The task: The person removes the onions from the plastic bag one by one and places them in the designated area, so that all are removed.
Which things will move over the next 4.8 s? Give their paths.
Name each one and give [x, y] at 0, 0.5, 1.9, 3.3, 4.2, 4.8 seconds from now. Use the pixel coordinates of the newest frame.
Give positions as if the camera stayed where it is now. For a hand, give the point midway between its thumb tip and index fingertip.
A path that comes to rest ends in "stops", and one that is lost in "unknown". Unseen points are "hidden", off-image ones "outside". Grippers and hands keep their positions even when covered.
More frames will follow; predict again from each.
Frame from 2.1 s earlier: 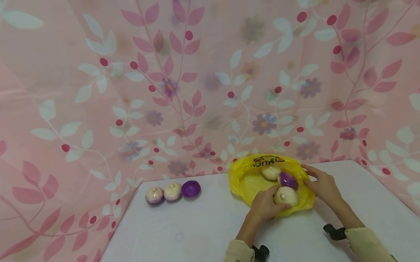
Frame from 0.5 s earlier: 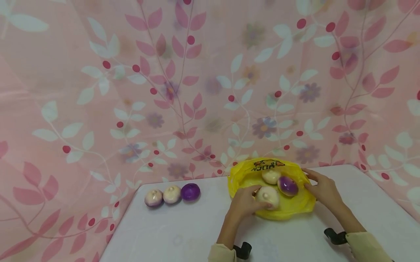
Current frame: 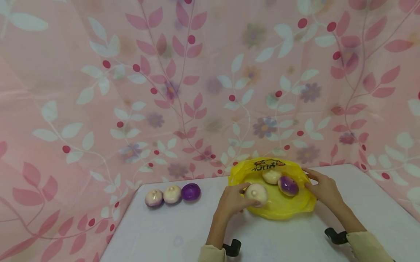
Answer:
large cream onion with purple base: [256, 195] [240, 195] [203, 206] [188, 210] stops
left hand: [255, 195] [239, 194] [199, 205] [183, 208] [180, 208] [199, 202]

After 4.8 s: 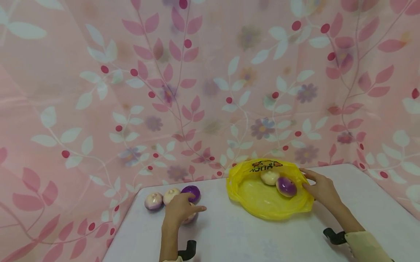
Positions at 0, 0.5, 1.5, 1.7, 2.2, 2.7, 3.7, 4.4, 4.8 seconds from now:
purple onion with pale tip: [286, 187] [286, 187] [286, 187] [286, 187] [286, 187] [286, 187] [287, 188] [280, 190] [272, 186]
left hand: [199, 204] [221, 197] [259, 190] [264, 191] [274, 189] [284, 187] [288, 190] [281, 192] [273, 188]

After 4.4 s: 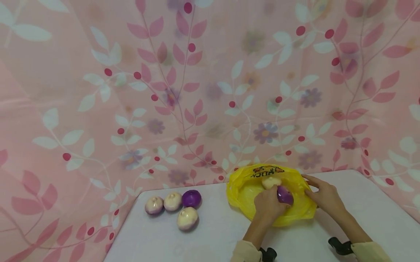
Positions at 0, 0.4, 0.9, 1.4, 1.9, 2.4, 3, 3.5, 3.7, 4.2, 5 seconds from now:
purple onion with pale tip: [283, 196] [275, 192] [260, 189] [241, 187] [223, 187] [207, 190] [184, 194] [171, 203] [169, 207] [166, 214] [167, 218]
left hand: [285, 198] [276, 194] [260, 191] [240, 189] [224, 190] [208, 192] [184, 194] [169, 204] [168, 208] [162, 216] [163, 220]

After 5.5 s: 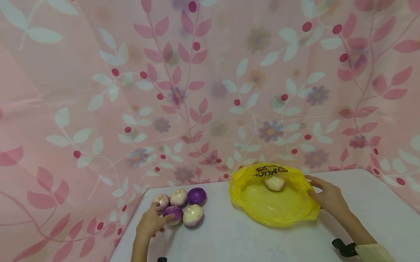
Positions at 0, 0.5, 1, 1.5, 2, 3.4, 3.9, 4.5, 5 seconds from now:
left hand: [165, 210] [177, 196] [196, 192] [217, 190] [240, 187] [280, 183] [279, 178] [280, 181] [284, 183]

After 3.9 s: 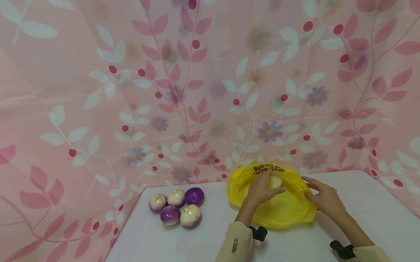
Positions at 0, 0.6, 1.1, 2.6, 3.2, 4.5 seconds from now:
cream onion: [274, 183] [274, 184] [275, 185] [274, 193] [274, 194] [238, 194]
left hand: [278, 179] [278, 182] [282, 184] [275, 191] [276, 195] [238, 195]

